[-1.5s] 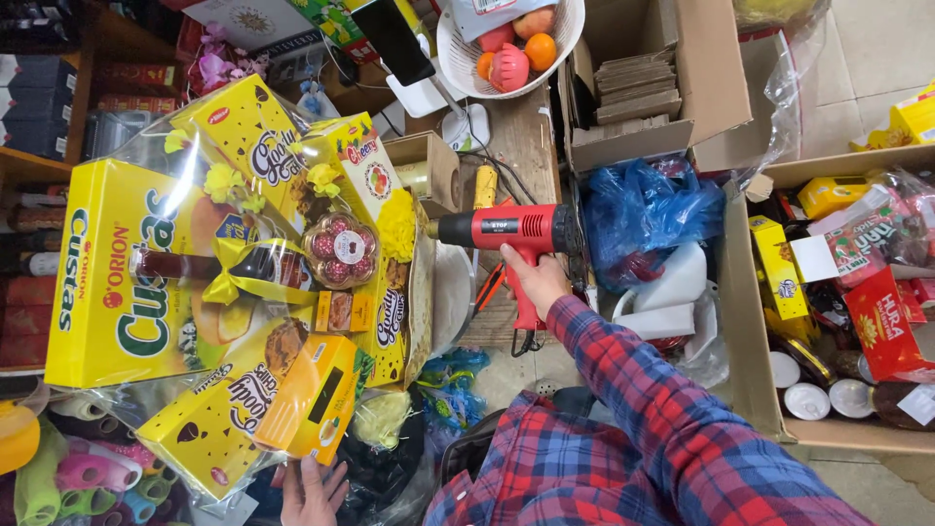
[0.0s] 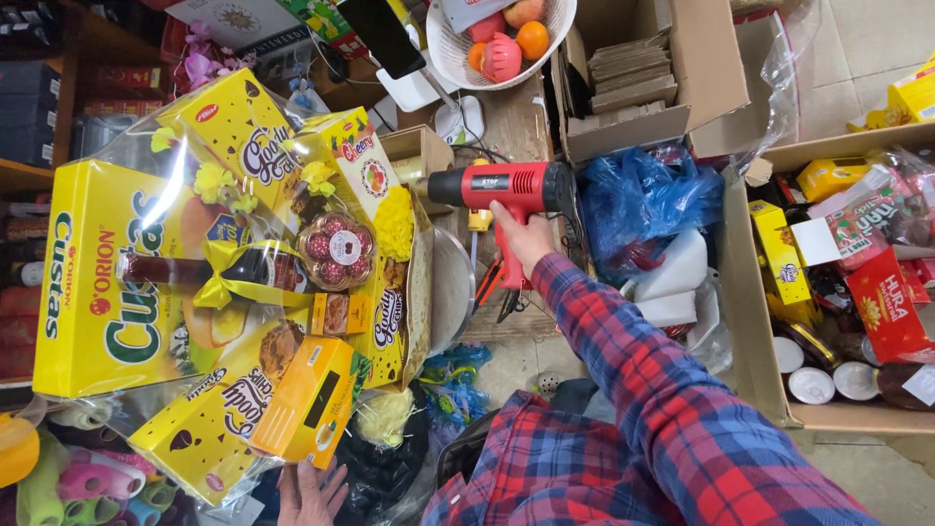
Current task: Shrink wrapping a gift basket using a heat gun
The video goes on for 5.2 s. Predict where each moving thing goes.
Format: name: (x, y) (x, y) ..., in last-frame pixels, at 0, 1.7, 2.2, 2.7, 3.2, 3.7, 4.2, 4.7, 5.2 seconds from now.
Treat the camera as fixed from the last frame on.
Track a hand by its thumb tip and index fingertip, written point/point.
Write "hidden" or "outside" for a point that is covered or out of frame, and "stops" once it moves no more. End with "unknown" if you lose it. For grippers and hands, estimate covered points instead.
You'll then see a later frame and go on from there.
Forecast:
red and black heat gun: (507, 190) (508, 258) (512, 277) (516, 296) (520, 299) (505, 264) (490, 290) (388, 209) (399, 233)
plastic-wrapped gift basket of yellow snack boxes: (241, 281) (238, 280) (237, 286) (237, 291) (231, 294) (229, 292) (233, 300) stops
right hand: (493, 205)/(503, 223) (497, 266)/(510, 286) (539, 202)/(548, 201) (510, 305)/(520, 315) (517, 312)/(530, 332) (501, 279)/(514, 302) (499, 313)/(513, 324) (405, 253)/(417, 243) (414, 278)/(446, 250)

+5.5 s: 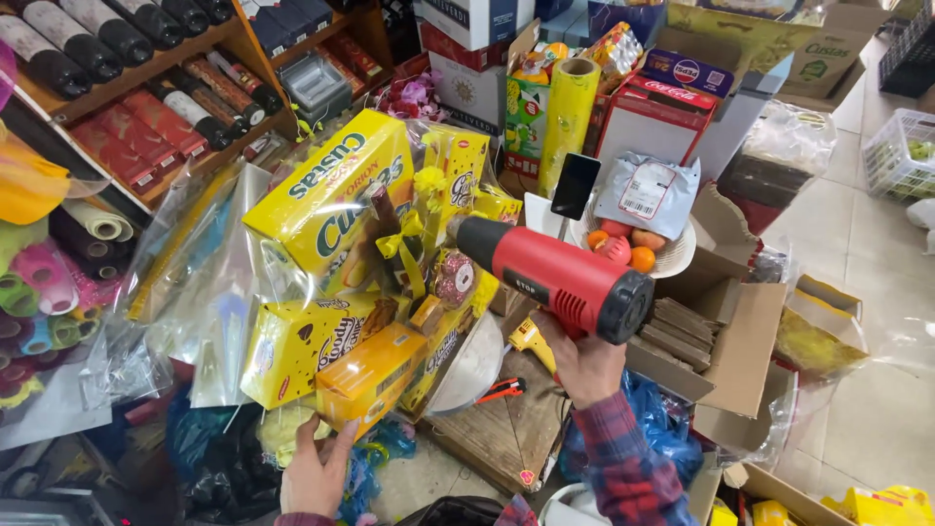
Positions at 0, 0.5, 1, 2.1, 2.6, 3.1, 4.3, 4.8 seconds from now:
red and black heat gun: (552, 276) (562, 242) (524, 213) (486, 225) (520, 151) (460, 154) (194, 36) outside
plastic-wrapped gift basket of yellow snack boxes: (386, 270) (383, 270) (383, 268) (380, 266) (383, 271) (385, 270) (366, 278) (367, 278)
left hand: (350, 422)/(317, 419) (342, 421)/(311, 419) (342, 419)/(308, 414) (336, 416)/(305, 412) (335, 417)/(304, 413) (335, 417)/(307, 412) (330, 415)/(298, 410) (326, 413)/(296, 408)
right hand: (540, 318)/(569, 288) (544, 285)/(577, 249) (508, 265)/(535, 231) (488, 267)/(512, 222) (513, 205)/(544, 178) (462, 216)/(494, 175) (239, 90)/(251, 43) (270, 49)/outside

